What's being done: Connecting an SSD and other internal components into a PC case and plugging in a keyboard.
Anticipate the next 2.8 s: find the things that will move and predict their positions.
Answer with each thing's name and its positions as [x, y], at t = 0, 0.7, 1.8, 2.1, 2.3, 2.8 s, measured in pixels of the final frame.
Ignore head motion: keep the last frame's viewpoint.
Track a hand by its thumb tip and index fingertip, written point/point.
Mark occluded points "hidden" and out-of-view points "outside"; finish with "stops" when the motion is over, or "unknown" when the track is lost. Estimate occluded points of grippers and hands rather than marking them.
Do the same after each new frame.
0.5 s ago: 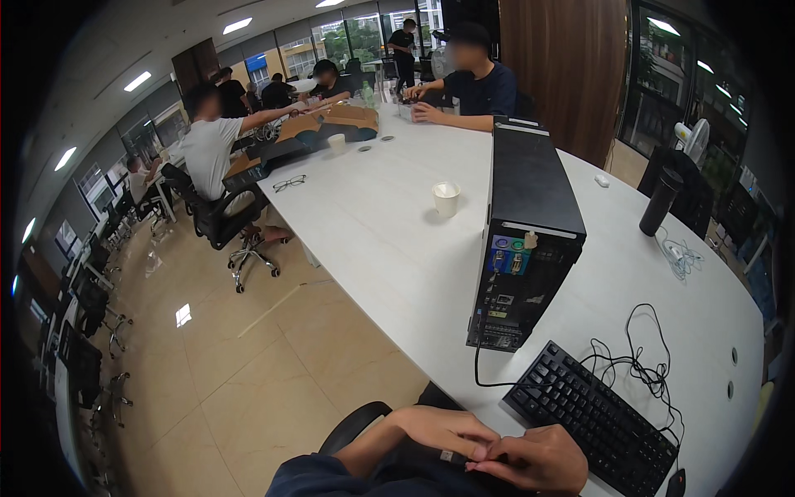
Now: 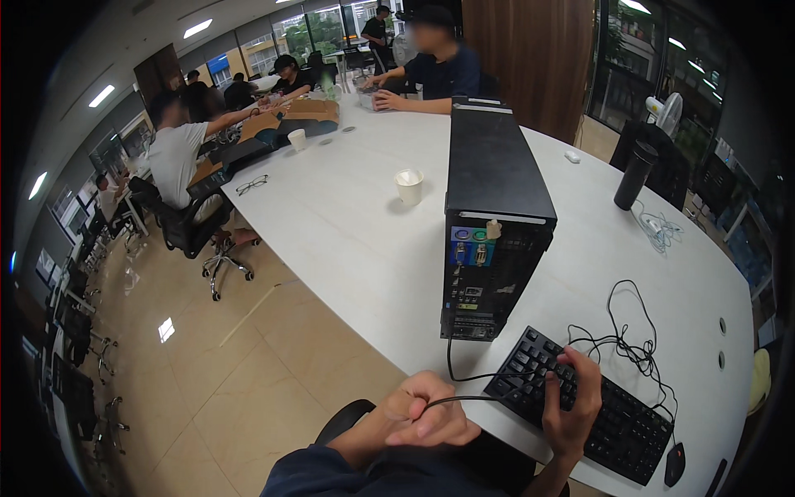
black USB cable: [447, 399] [391, 397] [477, 365] [541, 395] [554, 452] [553, 399]
left hand: [422, 406]/[419, 434] [464, 389]/[459, 396] [505, 379]/[509, 369] [562, 414]/[545, 412] [550, 462]/[530, 475] [574, 408]/[579, 403]
right hand: [543, 383]/[557, 359] [568, 398]/[572, 385] [561, 440]/[567, 425] [574, 448]/[584, 439] [573, 442]/[584, 431] [594, 419]/[604, 409]

